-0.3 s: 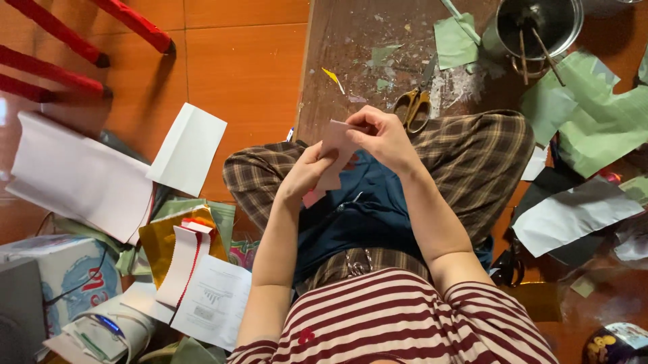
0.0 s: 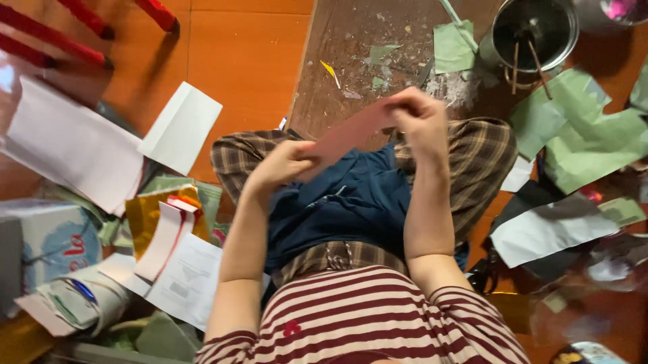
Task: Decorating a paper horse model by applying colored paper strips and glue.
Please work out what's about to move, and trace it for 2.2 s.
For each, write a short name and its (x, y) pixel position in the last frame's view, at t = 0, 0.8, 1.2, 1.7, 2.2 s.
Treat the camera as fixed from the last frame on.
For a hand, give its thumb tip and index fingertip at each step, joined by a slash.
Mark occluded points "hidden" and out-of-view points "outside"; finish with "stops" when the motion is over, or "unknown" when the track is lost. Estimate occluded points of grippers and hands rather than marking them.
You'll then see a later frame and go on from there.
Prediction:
red paper strip with pale backing: (349, 134) (346, 116) (342, 119) (342, 151) (337, 180)
left hand: (315, 164)/(326, 153) (281, 133)/(287, 134) (276, 137)/(282, 140) (269, 181)/(271, 178) (315, 185)/(328, 159)
right hand: (389, 112)/(385, 105) (417, 98)/(415, 94) (414, 102)/(411, 97) (413, 127)/(411, 118) (393, 140)/(382, 141)

